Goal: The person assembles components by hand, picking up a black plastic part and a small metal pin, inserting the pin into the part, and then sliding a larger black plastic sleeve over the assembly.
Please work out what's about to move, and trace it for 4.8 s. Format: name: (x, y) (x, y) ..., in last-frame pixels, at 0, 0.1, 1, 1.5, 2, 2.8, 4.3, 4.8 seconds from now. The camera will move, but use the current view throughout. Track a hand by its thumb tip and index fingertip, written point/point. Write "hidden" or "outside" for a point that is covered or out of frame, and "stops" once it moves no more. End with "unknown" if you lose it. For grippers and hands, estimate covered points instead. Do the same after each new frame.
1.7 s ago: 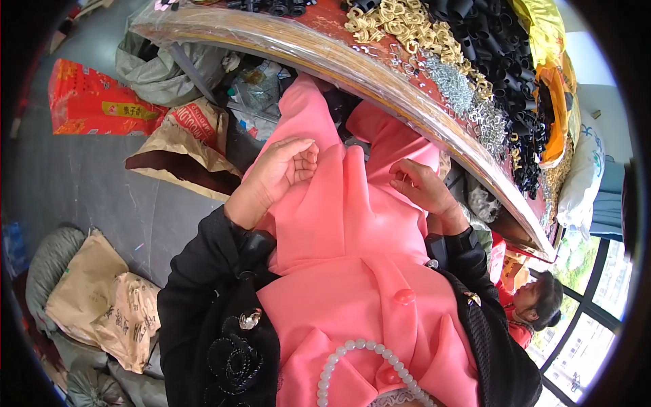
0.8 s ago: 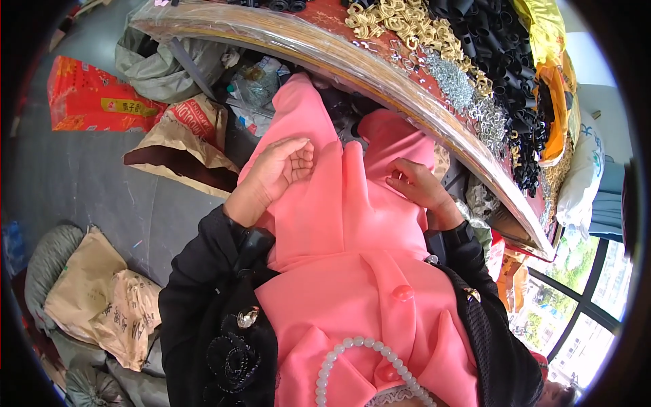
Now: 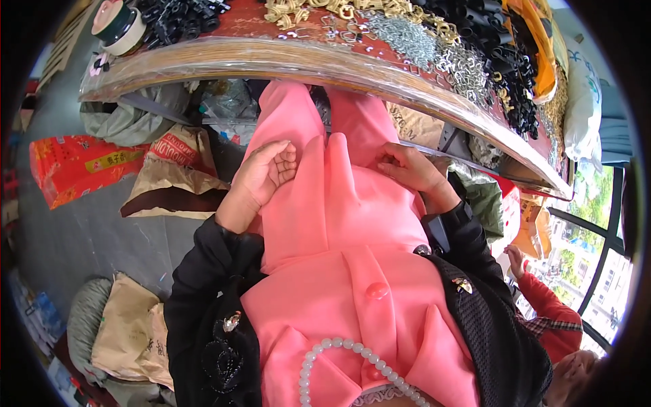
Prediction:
left hand: (282, 141)/(289, 147) (286, 141)/(293, 147) (305, 141)/(307, 150) (337, 153)/(338, 165) (320, 143)/(324, 154) (363, 148)/(363, 158) (432, 173)/(426, 182) (434, 165)/(429, 177)
right hand: (382, 168)/(382, 159) (384, 167)/(384, 159) (367, 155)/(359, 143) (362, 173)/(359, 162) (359, 180)/(357, 166) (372, 170)/(369, 159) (438, 179)/(437, 180) (436, 172)/(436, 174)

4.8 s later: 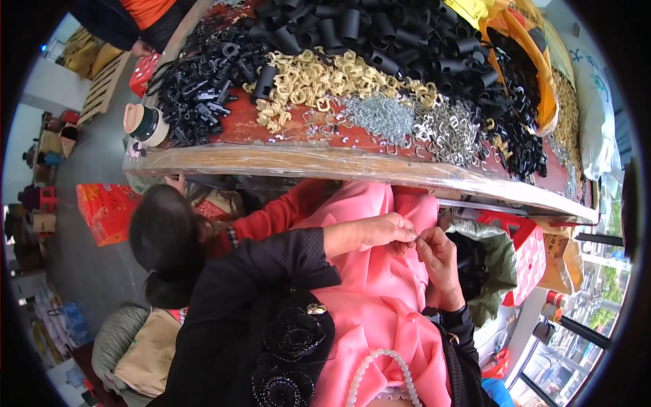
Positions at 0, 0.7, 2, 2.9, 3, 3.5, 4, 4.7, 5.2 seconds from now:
black plastic inner part with stem: hidden hidden (207, 112) (371, 172) (373, 171) (369, 189) (370, 186) (367, 183) (371, 186)
left hand: (415, 235)/(412, 246) (418, 228)/(410, 239) (211, 116)/(209, 100) (366, 170)/(376, 169) (366, 175)/(377, 171) (358, 186)/(372, 181) (364, 192)/(374, 187) (356, 183)/(369, 182) (358, 185)/(372, 186)
right hand: (418, 241)/(419, 242) (421, 231)/(419, 234) (366, 193)/(366, 196) (378, 186)/(382, 184) (379, 189)/(384, 185) (377, 199)/(380, 190) (373, 202)/(375, 194) (373, 215)/(371, 191) (379, 212)/(378, 182)

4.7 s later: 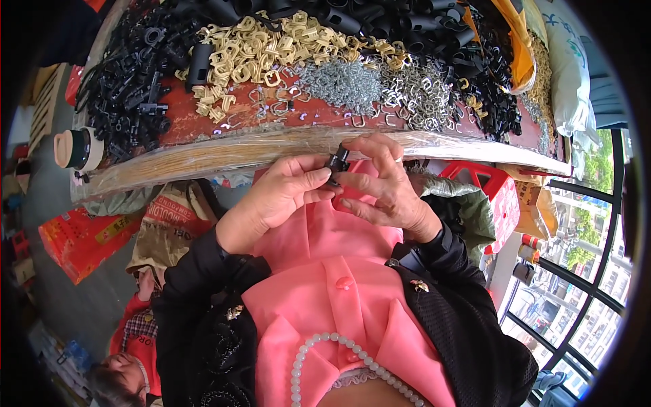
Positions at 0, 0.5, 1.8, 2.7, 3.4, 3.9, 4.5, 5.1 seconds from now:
black plastic inner part with stem: (337, 166) (342, 168) (333, 149) (357, 122) (356, 136) (354, 138) (358, 151) (351, 143)
U-shaped metal clip: hidden hidden hidden (366, 128) (368, 129) (368, 139) (364, 154) (355, 150)
left hand: (324, 169)/(338, 163) (327, 171)/(343, 167) (319, 153)/(334, 145) (346, 132)/(361, 122) (343, 149)/(357, 134) (335, 144)/(352, 136) (340, 156)/(355, 146) (335, 151)/(353, 141)
right hand: (348, 201)/(344, 177) (355, 198)/(351, 166) (423, 91)/(417, 102) (369, 142)/(359, 147) (378, 137)/(372, 144) (379, 144)/(373, 146) (375, 153)/(376, 158) (373, 152)/(370, 154)

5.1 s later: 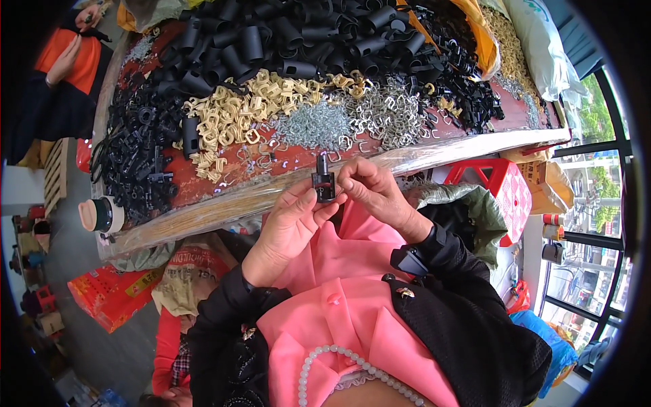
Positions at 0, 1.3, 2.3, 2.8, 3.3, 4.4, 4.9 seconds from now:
black plastic inner part with stem: (323, 181) (329, 191) (203, 185) (253, 179) (300, 176) (274, 189) (267, 174)
beige plastic latch piece: hidden hidden (226, 174) (273, 181) (310, 172) (273, 194) (267, 180)
left hand: (310, 192)/(326, 178) (321, 203)/(337, 194) (200, 196)/(207, 185) (246, 192)/(254, 178) (297, 192)/(300, 168) (267, 196)/(278, 187) (260, 182)/(268, 174)
right hand: (344, 184)/(344, 186) (346, 204)/(343, 200) (237, 171)/(222, 161) (278, 175)/(269, 168) (315, 163)/(312, 159) (365, 157)/(368, 149) (431, 119)/(434, 114)

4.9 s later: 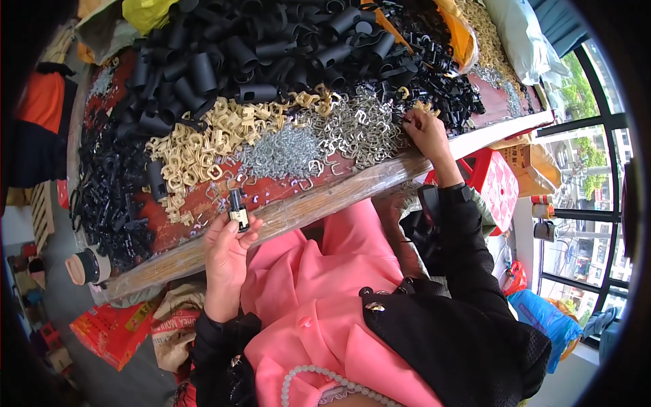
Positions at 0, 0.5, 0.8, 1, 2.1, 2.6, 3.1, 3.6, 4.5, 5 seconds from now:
black plastic inner part with stem: (238, 212) (232, 227) (241, 222) (263, 216) (281, 217) (238, 197) (263, 240) (265, 237) hidden hidden
beige plastic latch piece: (239, 218) (235, 233) (243, 229) (265, 224) (277, 225) (238, 206) hidden hidden hidden hidden
small black plastic clip: hidden (407, 118) (375, 135) (333, 183) hidden hidden hidden hidden hidden hidden
black cylindrical plastic sleeve: (257, 93) (257, 93) (257, 93) (257, 93) (257, 93) (268, 85) (303, 236) (300, 238) hidden hidden
left hand: (232, 222)/(240, 211) (228, 237)/(233, 226) (235, 235)/(239, 222) (256, 233)/(262, 214) (269, 228)/(289, 219) (231, 208)/(240, 193) (265, 246)/(271, 222) (277, 234)/(278, 213) (151, 241)/(131, 233) (143, 248)/(139, 234)
right hand: (407, 124)/(410, 118) (407, 123)/(407, 117) (382, 133)/(377, 126) (341, 182)/(333, 175) (297, 202)/(285, 182) (273, 97)/(271, 73) (312, 257)/(295, 215) (301, 265)/(281, 218) (462, 201)/(465, 197) (322, 177)/(319, 172)

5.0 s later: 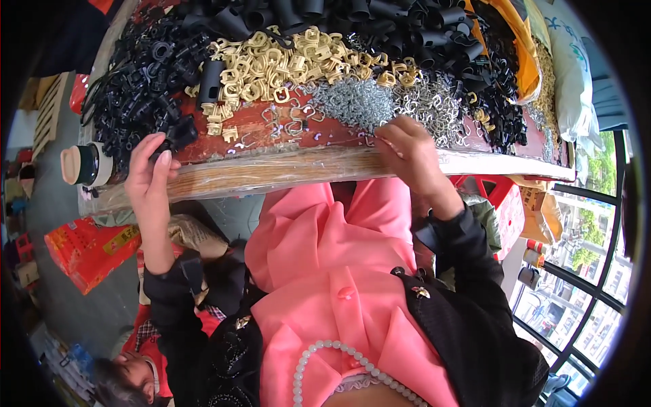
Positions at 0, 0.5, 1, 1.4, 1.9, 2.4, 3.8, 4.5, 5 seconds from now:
black plastic inner part with stem: (177, 137) (265, 173) (292, 157) (339, 147) (324, 134) (323, 119) (331, 134) (335, 122) (363, 164)
left hand: (164, 154)/(163, 137) (263, 186)/(280, 155) (315, 165)/(312, 156) (361, 141)/(358, 133) (351, 130)/(347, 133) (349, 122)/(343, 121) (362, 138)/(351, 143) (353, 133)/(353, 120) (351, 160)/(365, 149)
right hand: (388, 141)/(387, 135) (375, 136)/(378, 132) (380, 128)/(383, 123) (372, 133)/(365, 140) (360, 140)/(362, 138) (373, 129)/(371, 131) (370, 140)/(365, 151) (371, 140)/(371, 140) (368, 182)/(372, 174)

